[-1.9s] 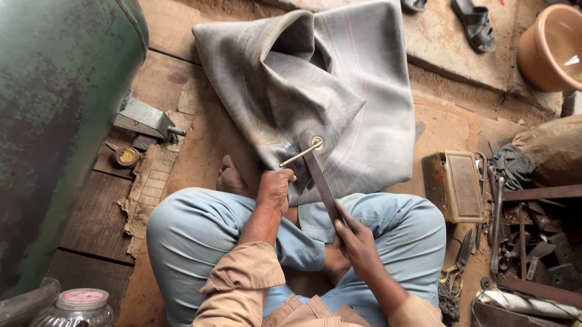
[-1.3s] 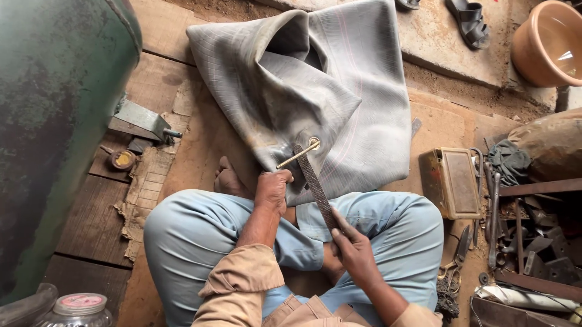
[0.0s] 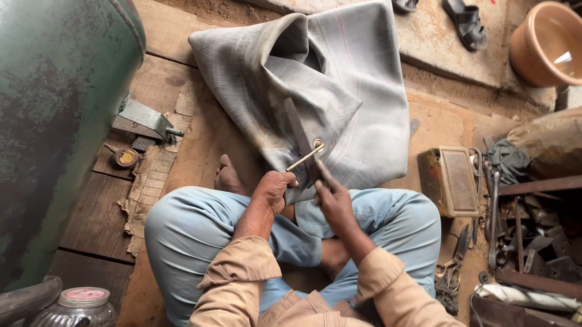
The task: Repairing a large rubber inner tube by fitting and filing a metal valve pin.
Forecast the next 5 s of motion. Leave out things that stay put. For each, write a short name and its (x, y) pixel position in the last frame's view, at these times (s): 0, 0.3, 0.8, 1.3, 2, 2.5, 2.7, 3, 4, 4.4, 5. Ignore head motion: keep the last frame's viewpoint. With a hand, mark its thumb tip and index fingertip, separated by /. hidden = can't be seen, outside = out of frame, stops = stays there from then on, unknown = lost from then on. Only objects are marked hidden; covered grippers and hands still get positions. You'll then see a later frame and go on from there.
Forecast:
flat metal file: (303, 140) (317, 187) (320, 185) (319, 184) (307, 171) (316, 182) (301, 142) (320, 186) (322, 173) (330, 186) (332, 191)
left hand: (295, 183)/(295, 183) (295, 183)/(297, 183) (294, 184)/(295, 183) (293, 184)/(294, 182) (295, 184)/(295, 183) (291, 184)/(291, 181) (291, 184)/(290, 181) (292, 184)/(290, 183) (289, 184)/(289, 183) (287, 172)/(273, 164) (276, 135)/(263, 144)
right hand: (317, 185)/(319, 164) (335, 231)/(334, 210) (338, 226)/(337, 205) (338, 227)/(337, 206) (326, 213)/(326, 192) (331, 222)/(331, 202) (319, 184)/(320, 163) (339, 225)/(337, 205) (344, 205)/(342, 186) (353, 221)/(346, 215) (352, 229)/(351, 236)

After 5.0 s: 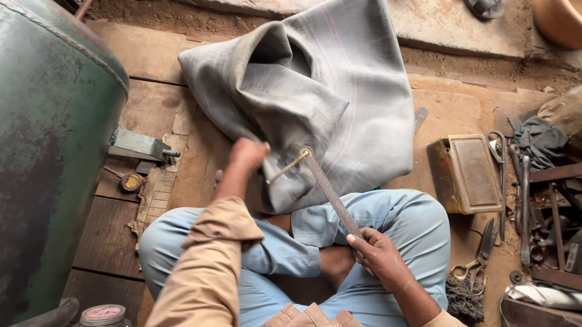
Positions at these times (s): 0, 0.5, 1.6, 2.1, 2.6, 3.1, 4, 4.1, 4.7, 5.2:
grey rubber inner tube: (307, 102) (299, 93) (288, 92) (280, 100) (297, 99) (298, 100) (295, 103) stops
flat metal file: (331, 195) (329, 168) (356, 146) (356, 146) (356, 146) (356, 146) (356, 146) (356, 146) (356, 146) (360, 140)
left hand: (268, 144)/(257, 154) (209, 110)/(220, 108) (210, 111)/(222, 109) (212, 119)/(222, 119) (255, 167)/(253, 181) (238, 161)/(246, 162) (273, 176)/(267, 177) (274, 181)/(270, 180) (271, 180)/(270, 170) (272, 184)/(273, 177)
right hand: (350, 236)/(351, 243) (305, 208)/(302, 199) (249, 199)/(261, 188) (275, 211)/(279, 215) (269, 219)/(271, 222) (270, 214)/(285, 213) (299, 210)/(304, 209) (299, 212)/(306, 209) (305, 208)/(303, 205) (336, 165)/(360, 163)

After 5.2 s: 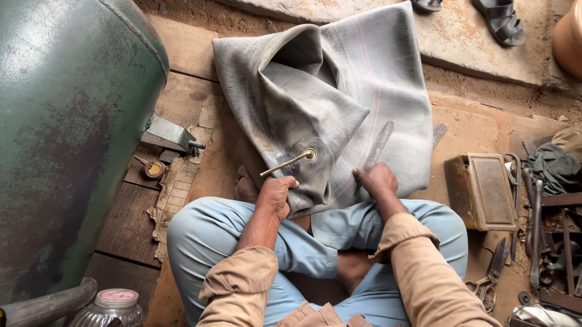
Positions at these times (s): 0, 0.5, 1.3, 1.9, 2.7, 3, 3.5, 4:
flat metal file: (376, 150) (376, 152) (330, 191) (315, 162) (314, 169) (312, 159) (300, 139) (300, 133)
right hand: (355, 170)/(378, 170) (382, 189)/(375, 193) (348, 228)/(345, 206) (329, 197)/(327, 178) (328, 206)/(328, 185) (327, 195)/(325, 174) (320, 182)/(319, 161) (316, 180)/(317, 161)

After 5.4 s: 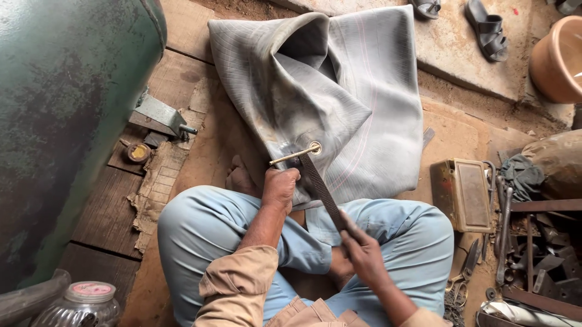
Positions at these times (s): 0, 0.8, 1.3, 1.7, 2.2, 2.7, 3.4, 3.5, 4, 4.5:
flat metal file: (323, 193) (299, 142) (304, 149) (326, 189) (323, 185) (317, 174) (322, 193) (313, 173) (320, 188) (322, 193)
right hand: (340, 233)/(339, 211) (318, 182)/(319, 162) (322, 190)/(322, 169) (343, 226)/(341, 203) (344, 226)/(342, 204) (339, 213)/(336, 192) (341, 235)/(340, 213) (329, 215)/(329, 192) (337, 229)/(336, 207) (340, 233)/(338, 212)

